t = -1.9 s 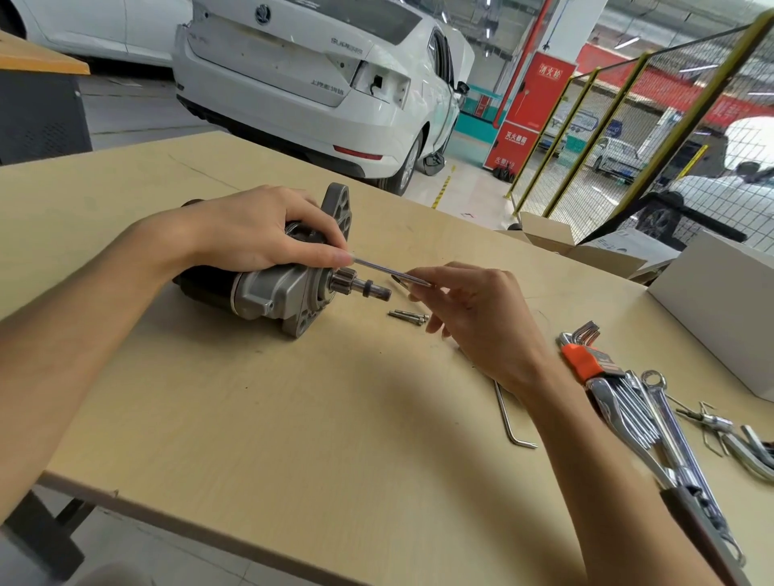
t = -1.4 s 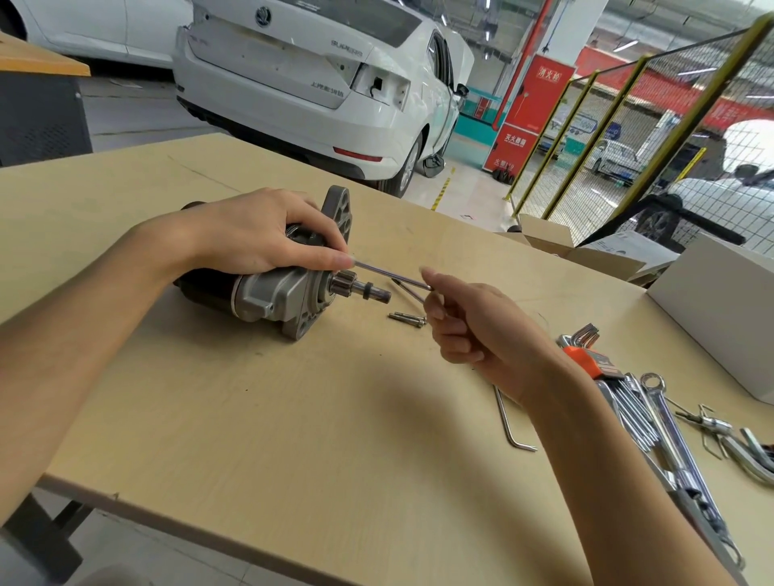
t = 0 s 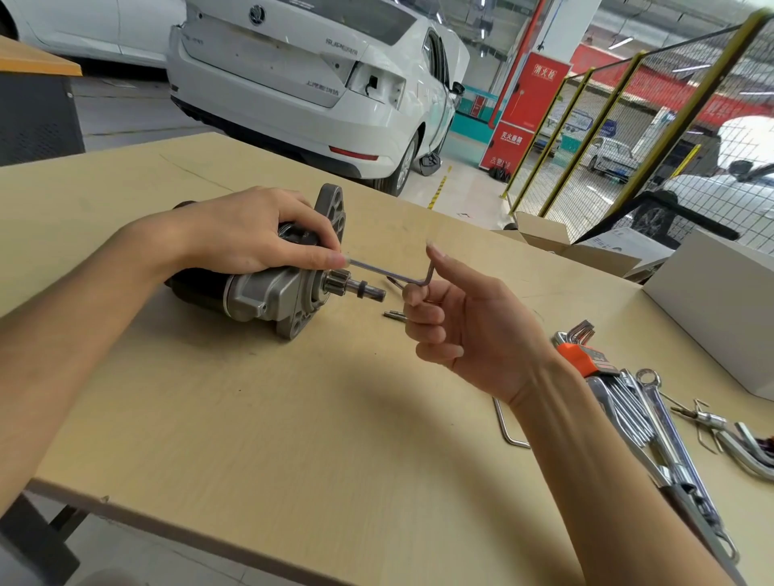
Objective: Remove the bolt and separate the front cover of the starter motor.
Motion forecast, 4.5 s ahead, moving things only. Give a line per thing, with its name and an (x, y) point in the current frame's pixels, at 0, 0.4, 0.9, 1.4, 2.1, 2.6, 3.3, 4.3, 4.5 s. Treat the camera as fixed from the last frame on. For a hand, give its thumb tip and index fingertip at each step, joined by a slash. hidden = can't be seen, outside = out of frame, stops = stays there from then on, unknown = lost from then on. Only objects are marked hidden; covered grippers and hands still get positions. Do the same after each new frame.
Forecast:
right hand: (422, 250)/(410, 306) (423, 257)/(406, 300) (418, 269)/(402, 298) (410, 301)/(390, 304) (436, 282)/(424, 283) (408, 258)/(442, 311) (443, 234)/(396, 292) (406, 283)/(400, 306) (415, 282)/(405, 284)

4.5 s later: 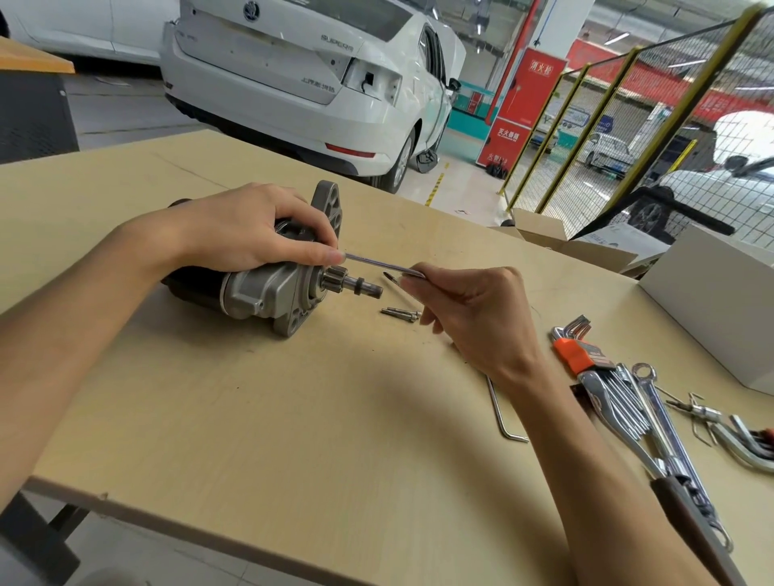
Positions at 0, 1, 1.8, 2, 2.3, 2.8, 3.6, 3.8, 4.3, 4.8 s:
right hand: (412, 278)/(402, 280) (409, 265)/(419, 326) (409, 261)/(411, 294) (424, 237)/(406, 300) (423, 242)/(421, 306) (413, 278)/(422, 298) (395, 277)/(431, 340) (397, 280)/(431, 329) (415, 263)/(434, 315) (403, 268)/(437, 305)

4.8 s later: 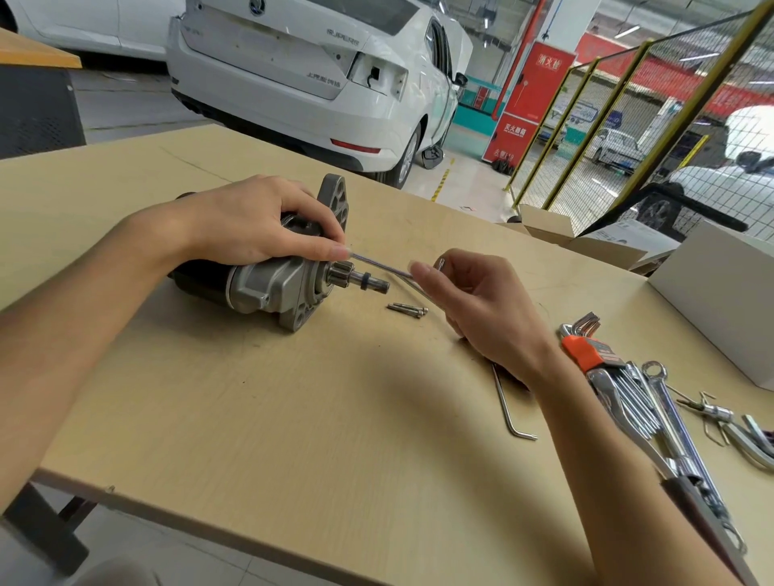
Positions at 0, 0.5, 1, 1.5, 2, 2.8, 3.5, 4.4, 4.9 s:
silver L-shaped hex key: (389, 268) (393, 259) (396, 264) (394, 264) (393, 265) (388, 278) (391, 259) (391, 263) (395, 253)
right hand: (411, 263)/(445, 300) (427, 238)/(432, 305) (436, 238)/(433, 293) (427, 260)/(440, 290) (413, 284)/(407, 294) (409, 272)/(427, 340) (415, 260)/(436, 313) (416, 257)/(431, 281) (442, 231)/(407, 248)

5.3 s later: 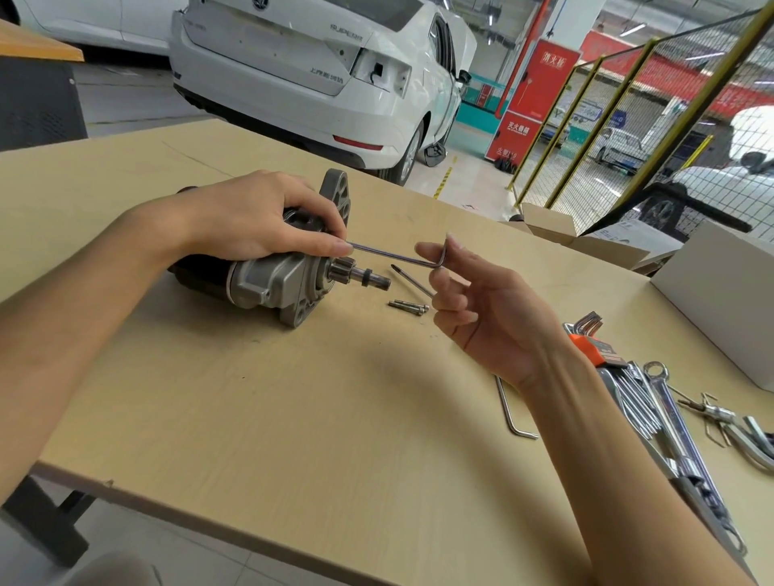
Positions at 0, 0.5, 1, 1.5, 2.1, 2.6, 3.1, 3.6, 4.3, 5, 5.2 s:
right hand: (440, 242)/(415, 251) (444, 239)/(424, 253) (443, 239)/(419, 288) (438, 254)/(431, 282) (424, 289)/(408, 296) (424, 284)/(409, 278) (439, 249)/(413, 270) (432, 262)/(402, 270) (425, 261)/(413, 291) (444, 240)/(444, 295) (426, 255)/(440, 292)

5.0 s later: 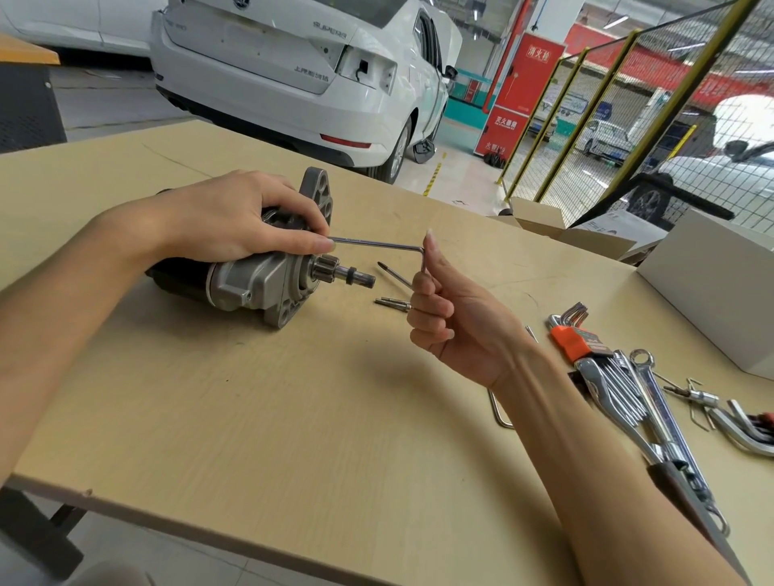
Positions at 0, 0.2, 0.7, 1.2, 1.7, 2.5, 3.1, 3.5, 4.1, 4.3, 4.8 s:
silver L-shaped hex key: (380, 244) (376, 258) (374, 258) (377, 258) (381, 253) (381, 255) (379, 258) (379, 260) (381, 254) (377, 250) (375, 258)
right hand: (425, 236)/(428, 291) (409, 251)/(424, 288) (406, 249)/(409, 296) (408, 244)/(426, 296) (418, 228)/(420, 301) (417, 226)/(401, 299) (417, 251)/(403, 301) (403, 283)/(379, 322) (399, 260)/(406, 337) (401, 241)/(409, 308) (398, 263)/(408, 296)

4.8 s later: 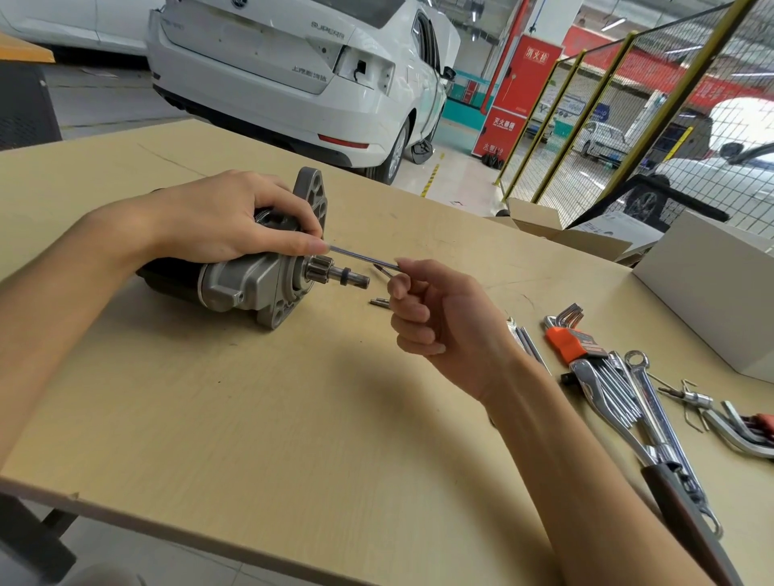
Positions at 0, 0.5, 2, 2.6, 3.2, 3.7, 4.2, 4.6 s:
right hand: (393, 263)/(403, 297) (392, 254)/(384, 295) (400, 265)/(395, 282) (417, 254)/(403, 293) (411, 241)/(409, 258) (421, 223)/(411, 292) (413, 250)/(420, 286) (393, 292)/(383, 303)

